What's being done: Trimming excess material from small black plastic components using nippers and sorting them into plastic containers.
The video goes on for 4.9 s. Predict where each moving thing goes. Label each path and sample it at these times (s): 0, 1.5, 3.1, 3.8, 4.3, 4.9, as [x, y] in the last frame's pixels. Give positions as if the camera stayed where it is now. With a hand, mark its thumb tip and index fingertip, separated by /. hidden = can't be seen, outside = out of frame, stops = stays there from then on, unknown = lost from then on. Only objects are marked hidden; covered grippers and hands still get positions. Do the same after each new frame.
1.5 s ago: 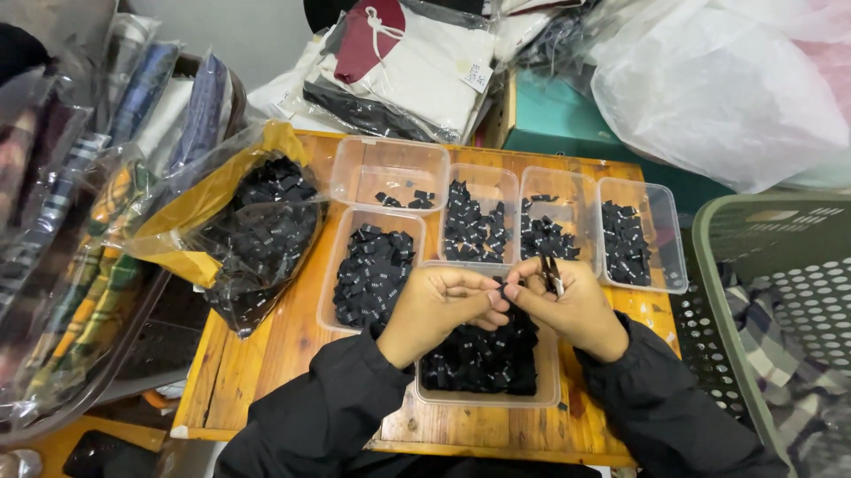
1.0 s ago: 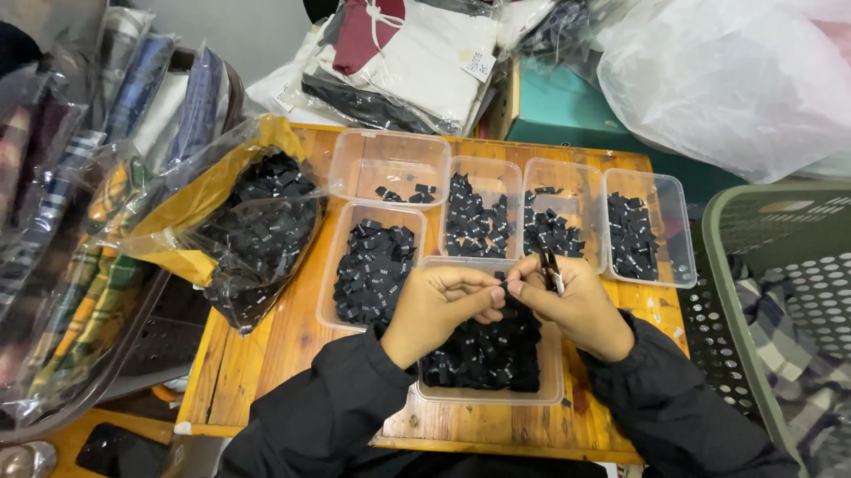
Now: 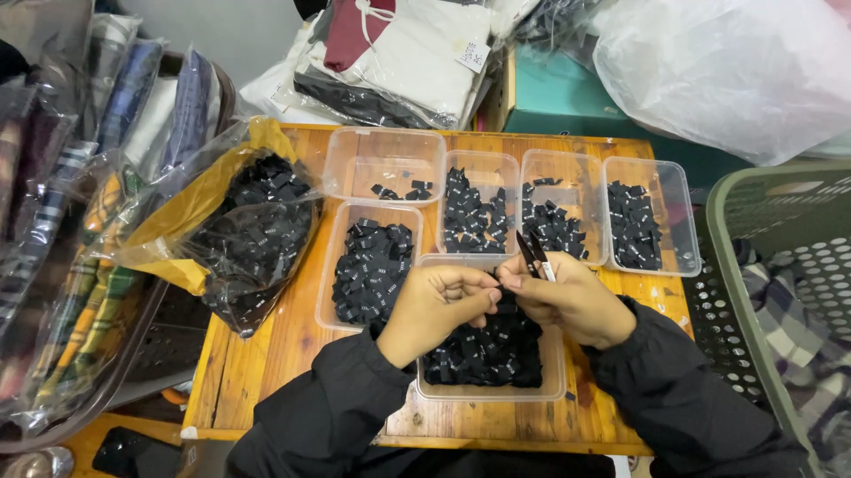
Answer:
black thread nippers: [540, 262] [506, 290] stops
left hand: [496, 295]/[499, 283] [483, 274]/[483, 273] stops
right hand: [507, 280]/[505, 287] [502, 266]/[514, 310] stops

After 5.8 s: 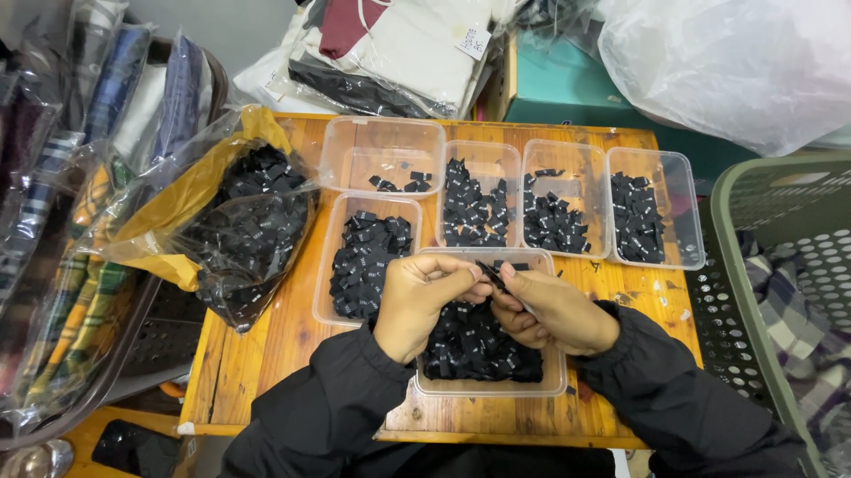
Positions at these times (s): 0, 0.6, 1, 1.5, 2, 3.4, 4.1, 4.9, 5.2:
black thread nippers: [503, 284] [502, 284] [503, 284] [503, 284] [503, 283] [541, 258] [537, 255] [508, 279] [506, 280]
left hand: [477, 270]/[481, 265] [478, 271]/[481, 267] [477, 270]/[481, 266] [478, 270]/[480, 266] [478, 270]/[479, 265] [489, 281]/[487, 273] [492, 280]/[493, 274] [475, 259]/[478, 258] [478, 261]/[480, 259]
right hand: [503, 261]/[514, 307] [503, 261]/[514, 307] [504, 260]/[516, 307] [502, 261]/[513, 307] [500, 260]/[513, 308] [505, 274]/[501, 268] [507, 272]/[501, 268] [511, 254]/[507, 309] [505, 251]/[510, 305]

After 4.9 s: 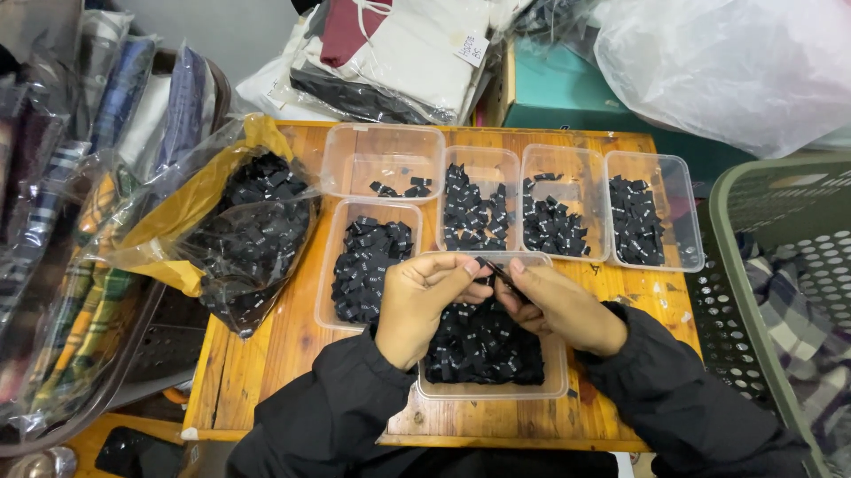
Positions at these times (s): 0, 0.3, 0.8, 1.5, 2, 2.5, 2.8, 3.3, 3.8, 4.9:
black thread nippers: [508, 281] [506, 283] [505, 283] [505, 283] [503, 283] [506, 280] [526, 259] [545, 252] [553, 244] [541, 255]
left hand: [475, 263]/[478, 261] [478, 264]/[480, 263] [478, 267]/[480, 267] [477, 266]/[479, 266] [478, 267]/[480, 267] [475, 265]/[480, 264] [474, 266]/[486, 261] [464, 262]/[485, 249] [489, 285]/[493, 281] [493, 282]/[498, 275]
right hand: [511, 257]/[508, 312] [504, 255]/[510, 308] [502, 254]/[513, 308] [502, 254]/[515, 306] [502, 255]/[517, 307] [509, 252]/[516, 305] [522, 249]/[509, 279] [500, 264]/[496, 264] [515, 255]/[511, 248] [504, 264]/[503, 261]

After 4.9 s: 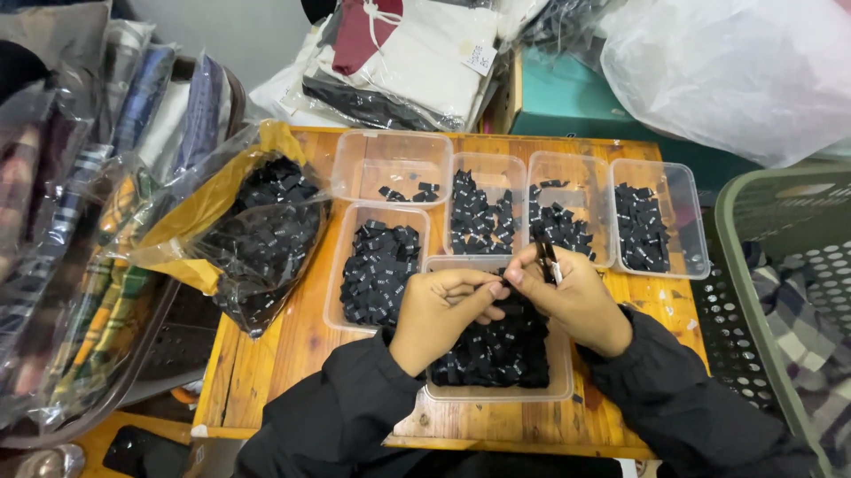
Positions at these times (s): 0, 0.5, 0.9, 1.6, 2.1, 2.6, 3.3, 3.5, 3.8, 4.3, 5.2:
black thread nippers: [548, 260] [512, 286] [510, 286] [508, 286] [526, 271] [551, 263] [586, 226] [581, 222] [579, 217] [510, 312] [540, 296]
left hand: [500, 286]/[506, 279] [490, 272]/[496, 266] [486, 273]/[491, 269] [488, 273]/[492, 269] [486, 270]/[493, 265] [501, 283]/[506, 281] [497, 301]/[479, 298] [504, 325]/[470, 315] [476, 314]/[470, 311] [480, 305]/[473, 306] [493, 293]/[499, 288]
right hand: [512, 269]/[511, 265] [522, 265]/[506, 311] [516, 263]/[510, 311] [512, 263]/[511, 311] [539, 253]/[511, 291] [507, 270]/[507, 258] [570, 230]/[570, 229] [569, 227]/[578, 237] [566, 226]/[568, 223] [531, 314]/[529, 306] [516, 311]/[518, 311]

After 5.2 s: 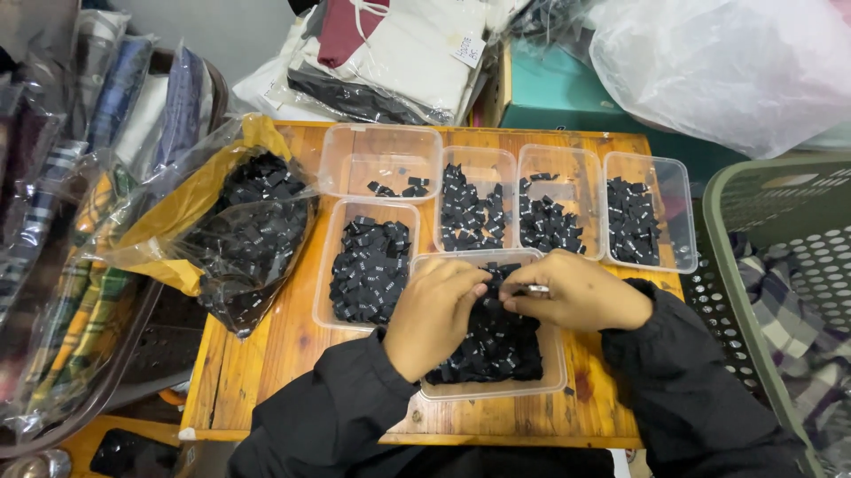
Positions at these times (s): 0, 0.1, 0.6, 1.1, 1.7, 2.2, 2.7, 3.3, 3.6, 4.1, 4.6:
black thread nippers: [531, 289] [532, 283] [545, 266] [549, 259] [549, 244] [549, 248] [546, 256] [506, 279] stops
small black tag piece: [493, 287] [498, 288] [503, 293] [505, 290] [496, 265] [494, 268] [496, 277] [478, 266] [475, 264] [482, 269] [481, 269]
left hand: [483, 287]/[489, 283] [491, 294]/[497, 285] [490, 292]/[497, 295] [485, 291]/[495, 295] [482, 275]/[486, 268] [483, 276]/[487, 267] [494, 286]/[491, 276] [477, 270]/[479, 265] [473, 267]/[476, 263] [479, 273]/[481, 268] [479, 272]/[481, 267]
right hand: [507, 305]/[509, 305] [507, 303]/[512, 308] [510, 283]/[519, 304] [515, 286]/[516, 298] [514, 256]/[511, 261] [507, 268]/[503, 258] [502, 276]/[502, 269] [514, 253]/[506, 314] [515, 254]/[513, 313] stops

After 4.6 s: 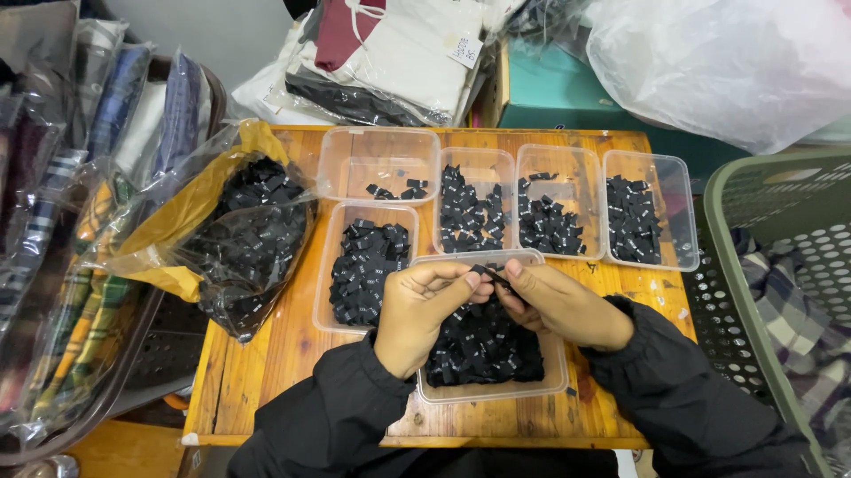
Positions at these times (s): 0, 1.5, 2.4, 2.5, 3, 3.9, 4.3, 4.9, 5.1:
black thread nippers: [503, 281] [549, 250] [502, 283] stops
small black tag piece: [479, 271] [496, 274] [484, 260] [485, 260] [484, 261] [484, 263] [484, 263] [486, 267] [486, 270]
left hand: [477, 274]/[479, 269] [488, 289]/[494, 280] [480, 271]/[483, 269] [481, 272]/[485, 268] [481, 275]/[485, 272] [481, 274]/[485, 270] [481, 273]/[485, 271] [476, 276]/[475, 256] [481, 285]/[475, 241]
right hand: [506, 256]/[517, 312] [514, 263]/[509, 261] [502, 259]/[501, 306] [501, 259]/[502, 306] [498, 260]/[503, 306] [498, 261]/[507, 307] stops

